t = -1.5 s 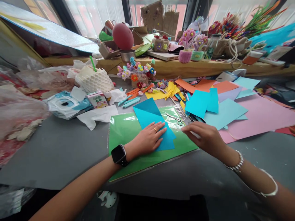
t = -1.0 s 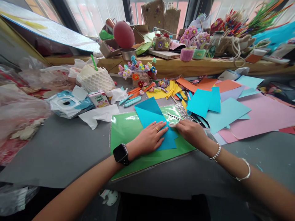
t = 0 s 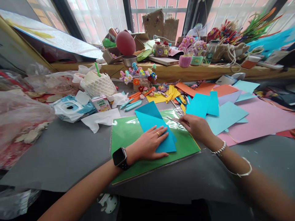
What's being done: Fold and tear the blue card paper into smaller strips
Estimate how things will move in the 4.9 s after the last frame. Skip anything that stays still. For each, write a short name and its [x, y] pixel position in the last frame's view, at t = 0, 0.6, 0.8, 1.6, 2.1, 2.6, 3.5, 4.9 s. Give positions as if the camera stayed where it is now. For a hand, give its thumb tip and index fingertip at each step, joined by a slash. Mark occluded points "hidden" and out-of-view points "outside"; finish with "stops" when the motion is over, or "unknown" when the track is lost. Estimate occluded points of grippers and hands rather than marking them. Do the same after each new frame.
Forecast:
pink plastic ruler: [185, 120] [188, 126] [190, 130] stops
folded blue card paper: [162, 134] [162, 124] [165, 114] [163, 116] [159, 120] [157, 118] [163, 113] [152, 103]
left hand: [168, 157]/[170, 135] [159, 116]/[159, 117] [155, 112]/[155, 114] [153, 115]/[151, 118] [155, 117]/[155, 119] [156, 119]/[155, 122] [147, 115]/[149, 115] [155, 92]/[155, 96]
right hand: [181, 122]/[180, 123] [174, 119]/[172, 120] [177, 113]/[177, 115] [174, 116]/[175, 119] [167, 120]/[163, 113] [159, 130]/[155, 117] [184, 115]/[182, 112] [164, 96]/[161, 96]

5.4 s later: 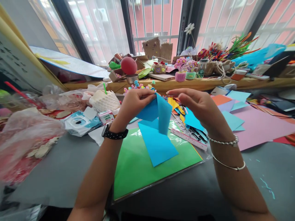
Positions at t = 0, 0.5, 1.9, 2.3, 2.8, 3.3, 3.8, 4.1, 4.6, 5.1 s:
folded blue card paper: [158, 112] [167, 113] [168, 116] [173, 113] [166, 113] [168, 115] [173, 111] [169, 115] [166, 114] [173, 110]
left hand: [156, 96]/[158, 96] [168, 101]/[170, 100] [165, 106]/[166, 107] [162, 102]/[162, 102] [163, 104]/[164, 105] [165, 106]/[167, 107] [154, 100]/[154, 102] [168, 106]/[169, 107] [164, 105]/[166, 105] [155, 97]/[156, 99]
right hand: [179, 96]/[168, 96] [173, 105]/[172, 106] [174, 106]/[172, 108] [180, 105]/[176, 108] [186, 102]/[183, 104] [176, 105]/[173, 106] [179, 103]/[177, 106] [175, 106]/[172, 107] [178, 102]/[175, 103] [182, 101]/[179, 104]

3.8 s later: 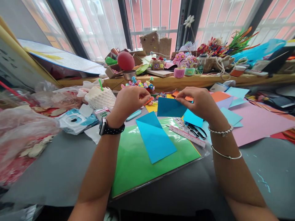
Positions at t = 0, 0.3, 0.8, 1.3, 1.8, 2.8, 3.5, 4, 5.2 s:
folded blue card paper: [171, 107] [167, 112] [164, 111] [171, 107] [164, 110] [165, 103] [173, 107] [177, 106] [175, 111]
left hand: [152, 97]/[152, 98] [166, 103]/[168, 103] [162, 102]/[165, 102] [153, 93]/[154, 95] [162, 99]/[163, 101] [163, 98]/[163, 83] [178, 112]/[177, 77] [178, 112]/[181, 83] [166, 99]/[165, 100]
right hand: [178, 100]/[175, 102] [174, 102]/[171, 103] [176, 98]/[174, 99] [181, 97]/[178, 100] [181, 98]/[179, 100] [173, 101]/[179, 107] [179, 99]/[186, 102] [179, 98]/[180, 97] [172, 100]/[169, 100]

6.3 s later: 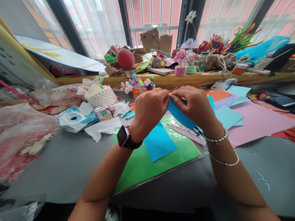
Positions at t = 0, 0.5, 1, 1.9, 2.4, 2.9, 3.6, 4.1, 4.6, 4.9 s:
folded blue card paper: [177, 110] [177, 109] [177, 110] [178, 111] [172, 117] [175, 132] [175, 131] [175, 134] [176, 137] [177, 136]
left hand: [167, 96]/[166, 100] [167, 96]/[166, 101] [169, 96]/[167, 102] [170, 96]/[168, 102] [166, 104]/[168, 104] [170, 116]/[168, 118] [170, 123]/[163, 123] [167, 125]/[158, 127] [167, 126]/[162, 128] [166, 124]/[165, 125]
right hand: [173, 96]/[169, 98] [174, 97]/[170, 98] [174, 97]/[170, 99] [174, 97]/[170, 98] [176, 105]/[173, 106] [179, 117]/[177, 119] [180, 117]/[178, 118] [186, 124]/[187, 122] [187, 125]/[189, 123] [188, 123]/[188, 120]

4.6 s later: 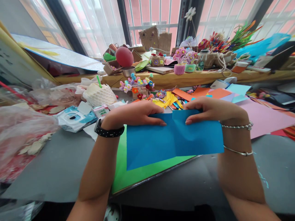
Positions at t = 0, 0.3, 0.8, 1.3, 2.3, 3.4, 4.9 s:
folded blue card paper: [175, 136] [175, 135] [163, 107] [171, 86] [172, 86] [172, 81] [173, 80]
left hand: [165, 125]/[161, 127] [164, 123]/[164, 125] [157, 105]/[151, 107] [154, 91]/[153, 86] [157, 89]/[151, 83] [156, 91]/[152, 86] [158, 90]/[154, 90]
right hand: [186, 124]/[187, 121] [186, 122]/[186, 119] [184, 97]/[182, 95] [191, 85]/[188, 83] [192, 84]/[191, 84] stops

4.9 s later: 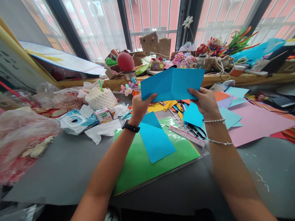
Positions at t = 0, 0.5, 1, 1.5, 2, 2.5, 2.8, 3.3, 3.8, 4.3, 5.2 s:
folded blue card paper: [172, 85] [170, 85] [173, 85] [174, 85] [188, 85] [175, 89] [173, 100] [166, 98] [161, 100] [165, 104] [169, 108]
small blue card piece: hidden hidden hidden hidden [157, 103] [157, 125] stops
left hand: [157, 94]/[153, 94] [157, 94]/[153, 95] [158, 95]/[154, 99] [159, 96]/[155, 100] [158, 110]/[156, 109] [158, 101]/[158, 100] [161, 106]/[160, 106] [160, 102]/[161, 105] [159, 100]/[158, 103] [163, 104]/[160, 107] [166, 107]/[163, 110]
right hand: [188, 89]/[189, 89] [188, 90]/[187, 90] [187, 90]/[188, 90] [186, 93]/[188, 91] [189, 92]/[190, 91] [178, 95]/[177, 95] [176, 98]/[175, 97] [176, 99]/[167, 90] [170, 105]/[158, 96] [174, 100]/[169, 98] [169, 101]/[170, 105]

